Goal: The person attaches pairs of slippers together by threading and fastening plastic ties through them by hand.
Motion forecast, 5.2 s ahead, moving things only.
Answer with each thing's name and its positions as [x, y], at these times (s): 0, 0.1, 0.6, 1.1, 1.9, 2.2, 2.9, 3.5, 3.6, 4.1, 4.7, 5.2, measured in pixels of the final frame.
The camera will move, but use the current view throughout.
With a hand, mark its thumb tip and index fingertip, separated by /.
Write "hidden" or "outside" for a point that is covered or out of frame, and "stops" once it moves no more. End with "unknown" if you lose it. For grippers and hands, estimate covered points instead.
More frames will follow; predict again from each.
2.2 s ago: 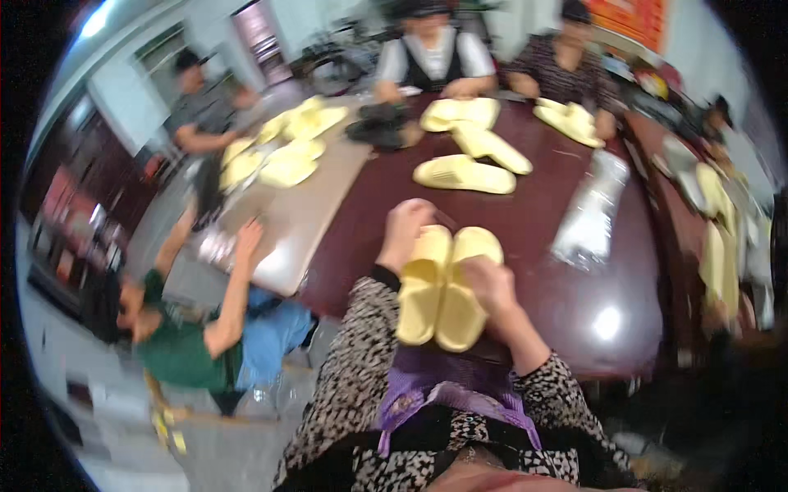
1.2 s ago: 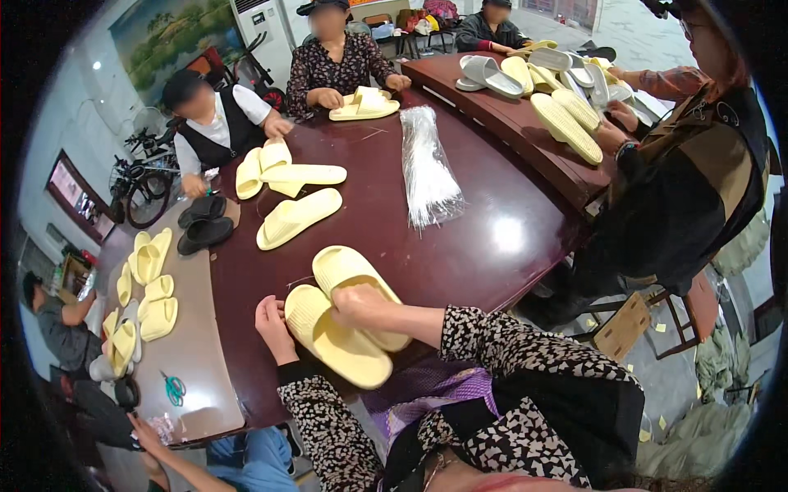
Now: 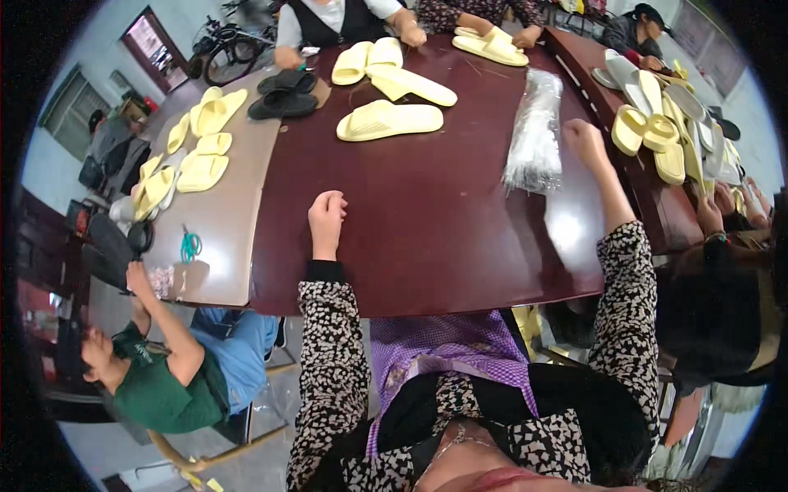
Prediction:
clear plastic tie: hidden hidden hidden hidden hidden hidden [509, 221] [483, 239] [477, 238] [448, 252] [420, 256] [404, 268]
left hand: [335, 196]/[341, 196] [333, 195]/[339, 196] [344, 192]/[348, 195] [342, 194]/[344, 197] [333, 198]/[337, 198] [329, 201]/[332, 202] [343, 200]/[348, 201] [468, 267]/[474, 263] [459, 272]/[463, 268] [413, 274]/[416, 272] [359, 282]/[362, 280] [324, 289]/[327, 286]
right hand: [567, 128]/[568, 120] [531, 127]/[532, 120] [477, 182]/[473, 170] [525, 185]/[521, 180] [547, 172]/[549, 169] [535, 180]/[540, 183] [516, 247]/[519, 251] [502, 281]/[500, 285] [495, 283]/[494, 287] [447, 267]/[440, 253] [485, 219]/[483, 213] [513, 199]/[512, 197]

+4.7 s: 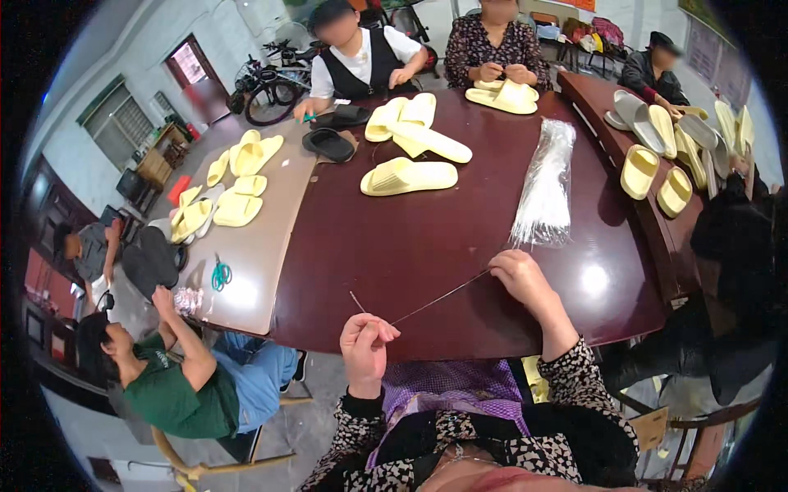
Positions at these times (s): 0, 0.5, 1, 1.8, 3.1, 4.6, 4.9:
black slipper: hidden hidden hidden hidden [123, 306] [123, 306] [333, 261]
clear plastic tie: [431, 303] [414, 312] [399, 313] hidden [376, 312] [447, 231] [447, 229]
left hand: [372, 322]/[375, 320] [340, 325]/[342, 322] [329, 328]/[331, 324] unknown
right hand: [496, 269]/[495, 264] [527, 250]/[526, 248] [515, 240]/[511, 231] [438, 316]/[408, 319] [414, 313]/[410, 314] [452, 240]/[445, 244] [453, 242]/[446, 245]

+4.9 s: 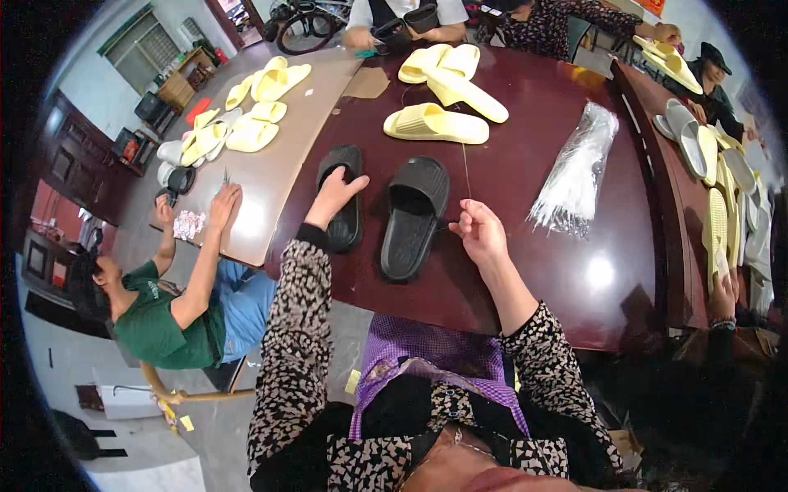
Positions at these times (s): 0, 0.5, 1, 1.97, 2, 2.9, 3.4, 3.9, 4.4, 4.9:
black slipper: [340, 197] [373, 211] [336, 151] [406, 215] stops
black slipper: [414, 216] [414, 216] [391, 149] [459, 229] stops
clear plastic tie: [468, 187] [472, 182] [473, 186] [473, 174] [469, 179] [508, 207] [468, 260] [470, 249] [488, 202] [487, 162]
left hand: [363, 177]/[348, 169] [395, 198]/[386, 205] [359, 139]/[349, 145] [440, 220]/[434, 212] [447, 229]/[444, 222] [407, 252]/[413, 246] [419, 302]/[420, 299] [424, 274]/[420, 271] [431, 236]/[428, 234] [423, 216]/[422, 214]
right hand: [471, 201]/[463, 203] [473, 194]/[467, 195] [474, 197]/[466, 197] [481, 191]/[473, 194] [477, 194]/[469, 197] [516, 224]/[503, 230] [475, 271]/[471, 276] [475, 240]/[472, 249] [498, 200]/[496, 208] [486, 162]/[496, 171]

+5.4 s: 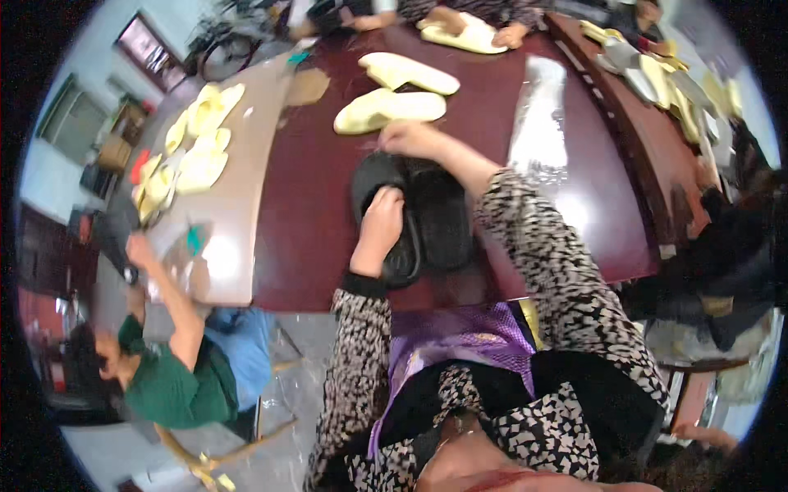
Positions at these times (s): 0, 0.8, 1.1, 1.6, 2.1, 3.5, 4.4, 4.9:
clear plastic tie: [379, 150] [389, 141] [406, 158] [415, 173] [432, 151] [421, 167] [418, 166] [420, 174]
left hand: [399, 200]/[400, 197] [385, 204]/[381, 191] [381, 207]/[379, 195] [408, 177]/[409, 172] [421, 161]/[421, 164] unknown
right hand: [384, 147]/[381, 146] [399, 147]/[398, 145] [413, 154]/[410, 151] [424, 169]/[421, 169] [438, 159]/[434, 157] [431, 175]/[429, 173] [427, 168]/[425, 165] [429, 174]/[429, 174]

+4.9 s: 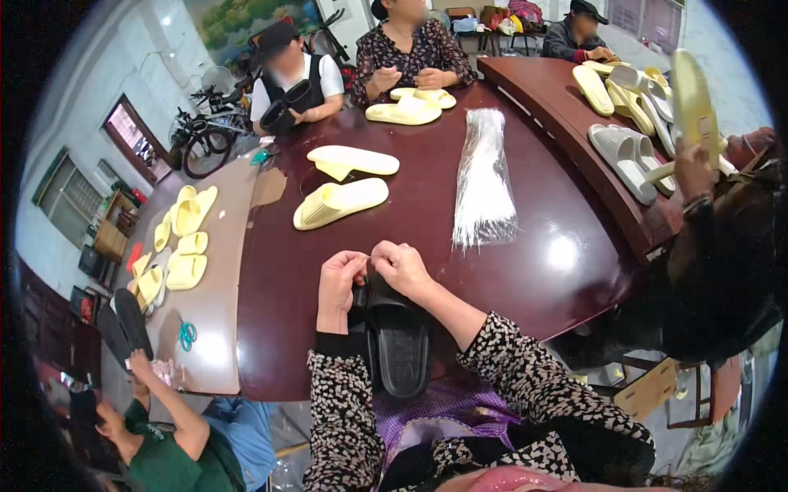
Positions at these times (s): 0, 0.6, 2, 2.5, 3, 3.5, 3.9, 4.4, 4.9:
black slipper: [361, 320] [361, 320] [361, 320] [349, 348] [354, 324] [352, 318] [345, 319] [469, 261] [600, 141]
black slipper: [401, 332] [401, 332] [393, 328] [391, 334] [393, 325] [377, 317] [348, 301] [487, 223] [629, 131]
clear plastic tie: [369, 257] [371, 261] [365, 277] [373, 278] [379, 254] [367, 248] hidden hidden hidden
left hand: [362, 255]/[365, 257] [367, 257]/[369, 260] [300, 306]/[305, 303] [329, 352]/[330, 348] [342, 335]/[338, 325] [324, 340]/[327, 334] stops
right hand: [377, 256]/[378, 256] [377, 258]/[378, 258] [401, 329]/[397, 316] [391, 331]/[391, 306] [404, 307]/[403, 291] [376, 290]/[397, 285] [386, 270]/[406, 262] [487, 217]/[494, 209] [601, 110]/[607, 102]

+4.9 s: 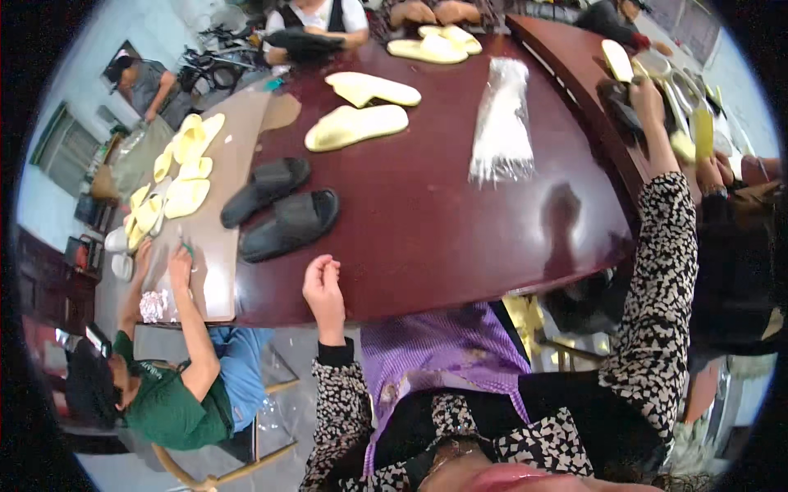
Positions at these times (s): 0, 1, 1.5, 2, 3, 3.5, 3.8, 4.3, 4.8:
black slipper: [653, 108] [633, 100] [633, 100] [633, 100] [633, 100] [633, 100] [633, 100] hidden hidden
clear plastic tie: hidden hidden hidden [470, 216] [345, 242] [385, 190] [395, 191] [411, 203] [398, 187]
black slipper: [265, 191] [265, 191] [265, 191] [265, 191] [265, 191] [265, 191] [266, 189] [308, 202] [330, 219]
black slipper: [289, 225] [289, 225] [289, 225] [289, 225] [289, 225] [289, 225] [294, 225] [356, 216] [381, 202]
left hand: [327, 263]/[330, 257] [327, 268]/[329, 261] [326, 265]/[328, 258] [410, 264]/[412, 254] [342, 254]/[348, 248] [266, 232]/[246, 209] [275, 206]/[257, 190] [333, 200]/[316, 199] [376, 227]/[374, 225]
right hand: [628, 83]/[634, 77] [490, 169]/[486, 163] [521, 161]/[518, 154] [493, 268]/[491, 265] [388, 266]/[383, 263] [403, 204]/[400, 209] [407, 200]/[405, 204] [410, 192]/[407, 196] [409, 194]/[404, 198]

